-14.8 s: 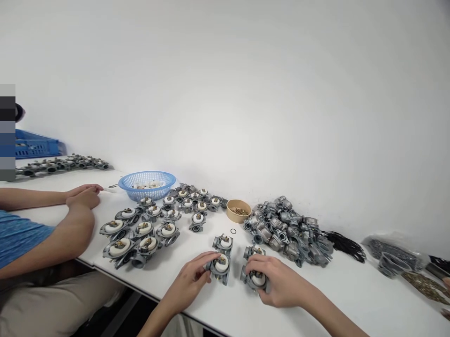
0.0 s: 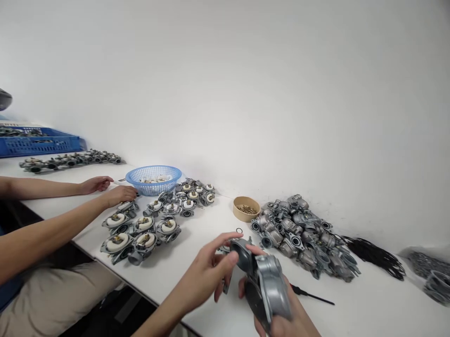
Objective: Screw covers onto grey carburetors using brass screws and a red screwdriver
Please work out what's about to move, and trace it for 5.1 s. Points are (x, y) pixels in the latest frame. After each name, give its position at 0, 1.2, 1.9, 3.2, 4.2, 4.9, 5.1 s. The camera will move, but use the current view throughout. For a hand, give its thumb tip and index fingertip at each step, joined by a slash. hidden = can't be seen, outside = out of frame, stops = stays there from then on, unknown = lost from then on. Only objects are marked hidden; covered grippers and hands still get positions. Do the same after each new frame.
grey metal carburetor cover: (243, 255) (244, 225) (230, 227) (232, 238) (228, 239) stops
stack of grey metal covers: (269, 292) (277, 244) (300, 246) (278, 230) (228, 222) stops
left hand: (238, 251)/(241, 235) (253, 230)/(241, 222) (236, 237)/(231, 222) (239, 250)/(233, 231) (227, 236)/(229, 225) (222, 225)/(226, 222) (218, 219)/(224, 222)
right hand: (268, 297)/(253, 261) (267, 233)/(259, 230) (272, 231)/(265, 220) (259, 222)/(263, 213) (234, 233)/(230, 224) (236, 206)/(237, 204) (236, 211)/(237, 208)

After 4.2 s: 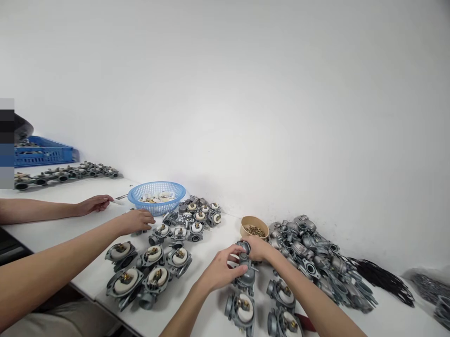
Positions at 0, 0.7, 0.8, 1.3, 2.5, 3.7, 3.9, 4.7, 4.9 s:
small brass screw: hidden hidden hidden hidden (258, 229) (243, 269) (243, 276) (259, 259) (257, 262)
left hand: (246, 267)/(245, 253) (240, 254)/(242, 250) (236, 248)/(240, 250) (232, 246)/(235, 255) (226, 261)/(230, 272) (236, 277)/(240, 270) (239, 280)/(244, 279) (241, 275)/(241, 273) (241, 276)/(241, 276)
right hand: (247, 259)/(241, 248) (246, 228)/(246, 226) (245, 233)/(246, 229) (248, 232)/(248, 229) (254, 234)/(256, 230) (244, 273)/(240, 276) (247, 278)/(241, 281) (259, 259)/(263, 258) (259, 264)/(259, 261)

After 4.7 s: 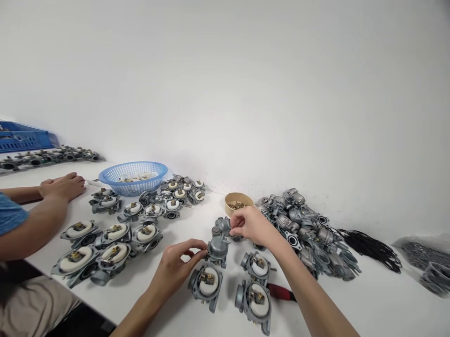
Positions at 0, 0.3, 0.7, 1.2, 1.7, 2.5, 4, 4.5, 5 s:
small brass screw: (230, 234) (228, 237) (226, 238) (226, 242) (227, 241) (227, 248) (227, 253) (227, 256) hidden
right hand: (230, 234)/(233, 232) (231, 238)/(230, 236) (229, 240)/(228, 236) (230, 245)/(228, 239) (229, 241)/(225, 235) (229, 249)/(232, 243) (228, 254)/(227, 254) (227, 258)/(230, 255) (228, 244)/(217, 231)

